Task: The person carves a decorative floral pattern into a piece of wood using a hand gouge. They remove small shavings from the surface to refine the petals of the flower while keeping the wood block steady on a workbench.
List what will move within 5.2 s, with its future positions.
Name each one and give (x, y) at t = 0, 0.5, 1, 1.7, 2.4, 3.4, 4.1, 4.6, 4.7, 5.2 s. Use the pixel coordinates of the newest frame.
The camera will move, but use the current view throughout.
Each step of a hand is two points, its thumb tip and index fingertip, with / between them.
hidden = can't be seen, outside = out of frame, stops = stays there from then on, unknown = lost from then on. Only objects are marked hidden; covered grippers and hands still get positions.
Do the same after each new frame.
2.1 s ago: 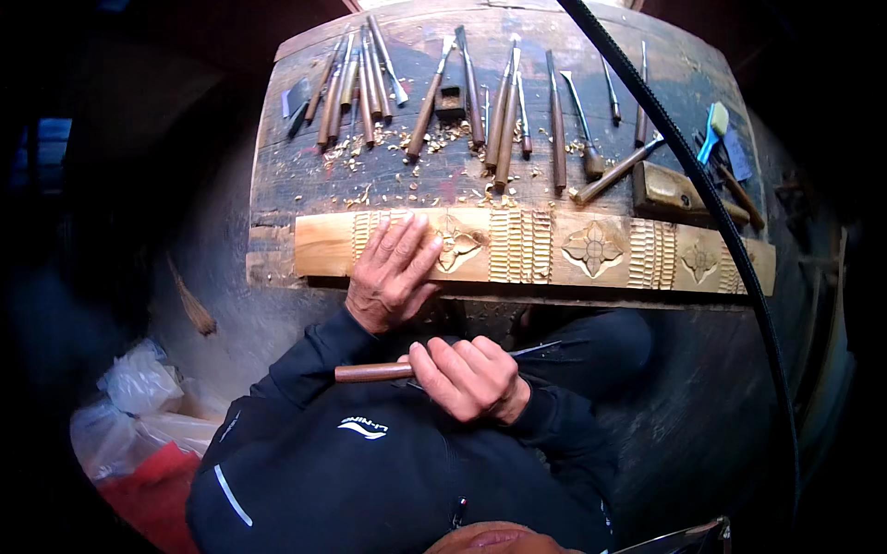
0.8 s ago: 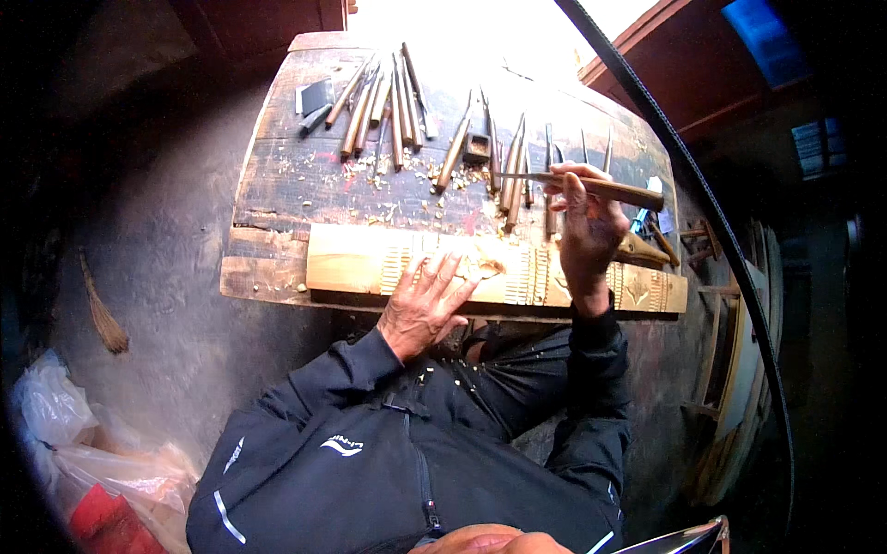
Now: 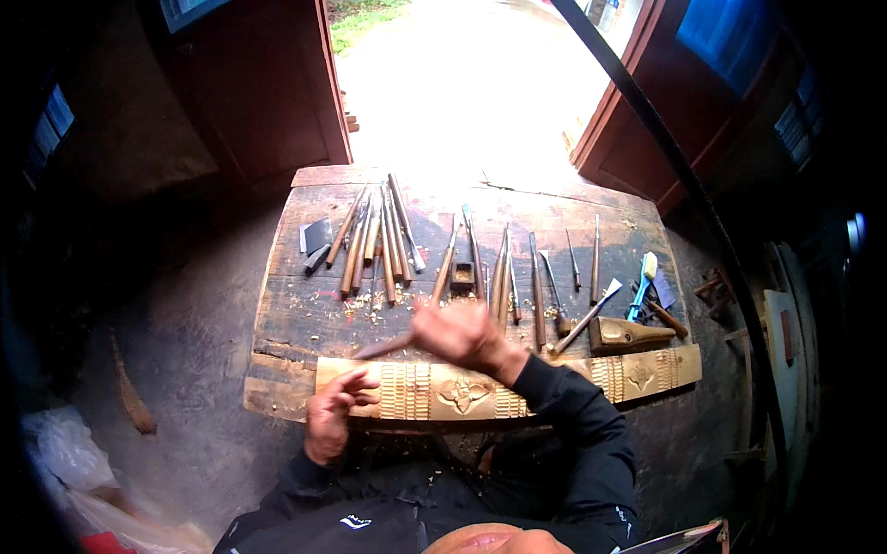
wood-handled carving gouge: (432, 332) (394, 422) (376, 404) (373, 402) (371, 393) (374, 389) (378, 389) (370, 395) stops
left hand: (340, 393)/(365, 373) (324, 414)/(364, 407) (309, 376)/(341, 386) (300, 365)/(333, 386) (279, 340)/(329, 363) (301, 311)/(323, 365) (313, 313)/(331, 368) (275, 333)/(322, 384) (275, 330)/(322, 383) (286, 305)/(313, 365)
right hand: (415, 333)/(417, 318) (381, 442)/(364, 419) (350, 418)/(333, 392) (345, 410)/(343, 395) (342, 399)/(333, 374) (345, 387)/(342, 364) (352, 390)/(348, 365) (337, 404)/(333, 385) (337, 404)/(332, 384) (340, 389)/(337, 365)

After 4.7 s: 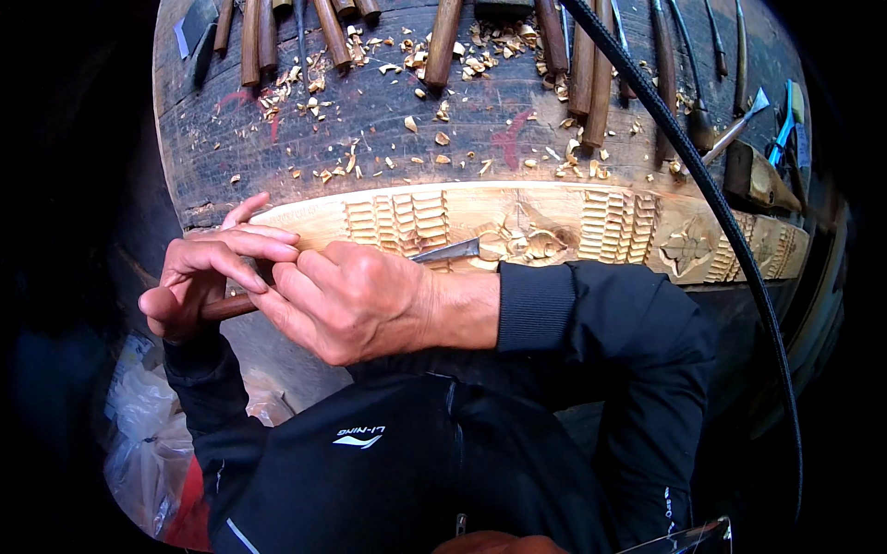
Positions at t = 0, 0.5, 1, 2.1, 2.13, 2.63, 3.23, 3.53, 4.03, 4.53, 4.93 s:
wood-handled carving gouge: (341, 278) (347, 258) (354, 250) (347, 269) (346, 271) (342, 275) (349, 241) (348, 236) stops
left hand: (126, 304)/(256, 290) (141, 210)/(243, 244) (165, 171)/(236, 230) (142, 274)/(244, 270) (142, 279)/(243, 274) (133, 279)/(242, 275) (161, 164)/(231, 220) (166, 135)/(227, 207) (195, 122)/(231, 207) (205, 120)/(230, 207) (203, 115)/(235, 204)
right hand: (294, 308)/(274, 282) (291, 279)/(271, 242) (296, 265)/(272, 225) (298, 298)/(269, 271) (297, 299)/(268, 273) (294, 302)/(265, 278) (291, 261)/(263, 220) (290, 251)/(262, 208) (290, 246)/(266, 205) (299, 248)/(270, 204) (306, 246)/(272, 203)

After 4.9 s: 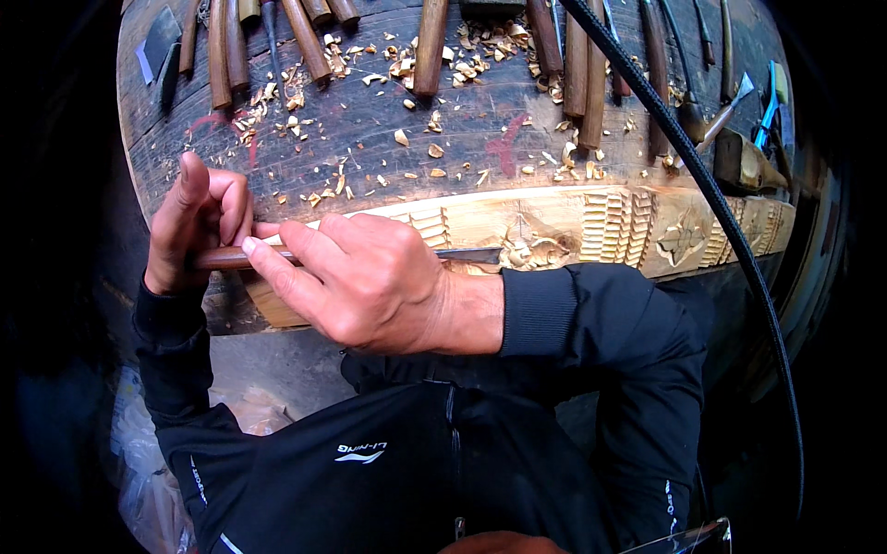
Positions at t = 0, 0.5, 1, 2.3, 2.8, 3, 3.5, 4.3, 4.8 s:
wood-handled carving gouge: (344, 256) (355, 258) (344, 319) (341, 291) (344, 284) stops
left hand: (175, 147)/(220, 237) (62, 238)/(198, 215) (150, 418)/(260, 296) (131, 344)/(263, 267) (156, 283)/(255, 282) (164, 270)/(253, 281) (130, 261)/(252, 250) (85, 305)/(238, 243) (72, 327)/(220, 246)
right hand: (302, 276)/(262, 237) (303, 285)/(266, 248) (313, 362)/(271, 340) (295, 323)/(266, 295) (293, 315)/(267, 285) (294, 313)/(267, 281) (302, 307)/(270, 276) (306, 315)/(271, 283) (306, 318)/(274, 290)

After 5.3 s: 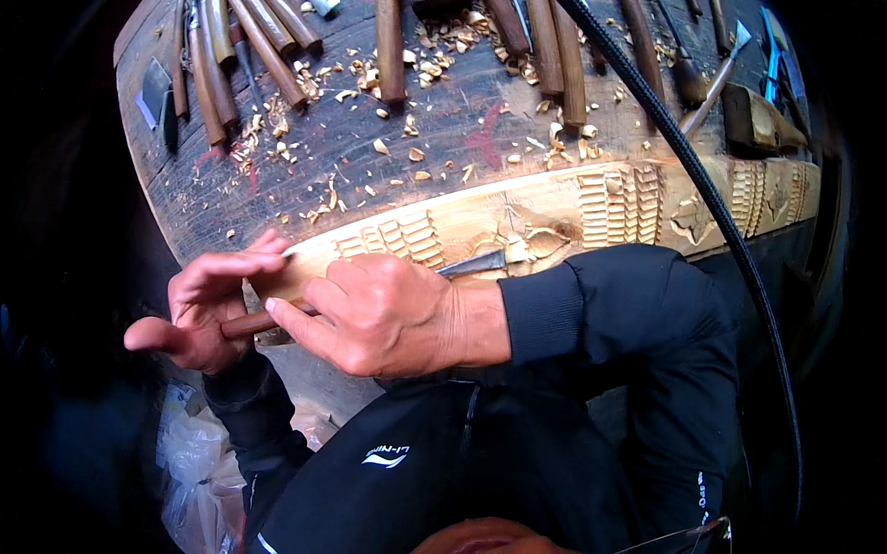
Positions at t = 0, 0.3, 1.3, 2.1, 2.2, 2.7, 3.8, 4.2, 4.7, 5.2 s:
wood-handled carving gouge: (362, 295) (360, 292) (358, 324) (354, 292) (354, 290) (354, 284) (358, 288) (376, 379) (352, 330) (353, 318)
left hand: (118, 353)/(245, 267) (111, 368)/(231, 277) (161, 406)/(268, 326) (140, 320)/(259, 288) (141, 311)/(262, 285) (155, 267)/(263, 277) (98, 365)/(231, 246) (159, 397)/(239, 323) (182, 409)/(284, 313) (185, 399)/(287, 307)
right hand: (320, 325)/(283, 301) (319, 330)/(281, 304) (317, 370)/(294, 345) (298, 327)/(274, 297) (301, 325)/(274, 295) (304, 313)/(277, 286) (313, 322)/(279, 296) (330, 405)/(288, 389) (319, 361)/(282, 347) (318, 351)/(282, 334)

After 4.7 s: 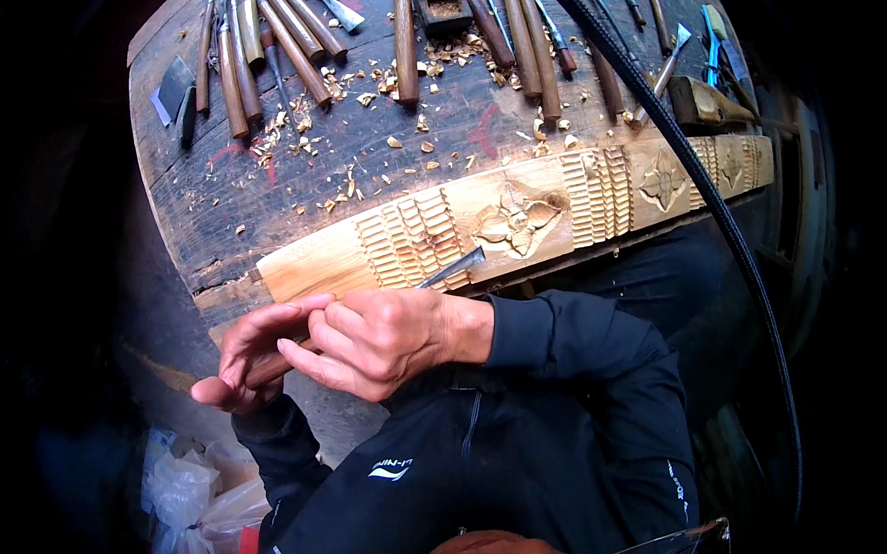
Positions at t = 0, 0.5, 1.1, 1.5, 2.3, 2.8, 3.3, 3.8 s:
wood-handled carving gouge: (364, 317) (365, 305) (360, 298) (362, 289) (368, 290) (376, 285) (366, 289) (367, 286)
left hand: (179, 407)/(293, 308) (185, 393)/(295, 302) (193, 372)/(286, 297) (234, 320)/(287, 292) (286, 308)/(285, 296) (294, 305)/(287, 289) (260, 325)/(291, 289) (217, 350)/(296, 289)
right hand: (331, 351)/(295, 333) (329, 341)/(295, 321) (318, 331)/(292, 308) (313, 320)/(324, 307) (320, 316)/(301, 290) (325, 309)/(305, 283) (316, 317)/(296, 297) (317, 320)/(296, 298)

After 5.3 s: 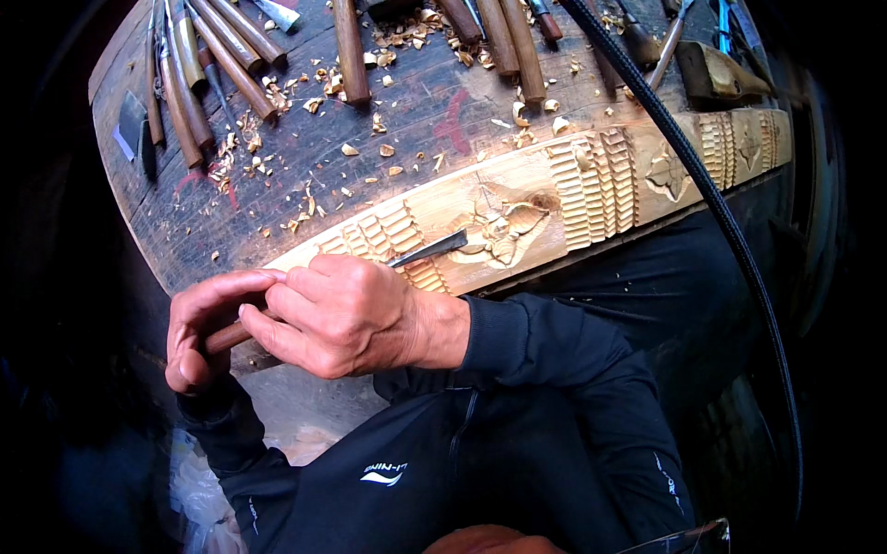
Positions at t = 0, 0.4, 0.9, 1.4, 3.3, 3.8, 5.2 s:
wood-handled carving gouge: (337, 291) (337, 285) (343, 285) (342, 281) outside (465, 8) (361, 337)
left hand: (179, 362)/(262, 275) (187, 336)/(264, 265) (170, 344)/(265, 272) (181, 341)/(265, 256) (470, 296)/(433, 256) (436, 347)/(396, 285) (213, 446)/(303, 336)
right hand: (280, 326)/(260, 305) (282, 314)/(262, 296) (288, 318)/(266, 300) (286, 312)/(260, 295) outside (445, 66)/(459, 33) (330, 372)/(308, 351)

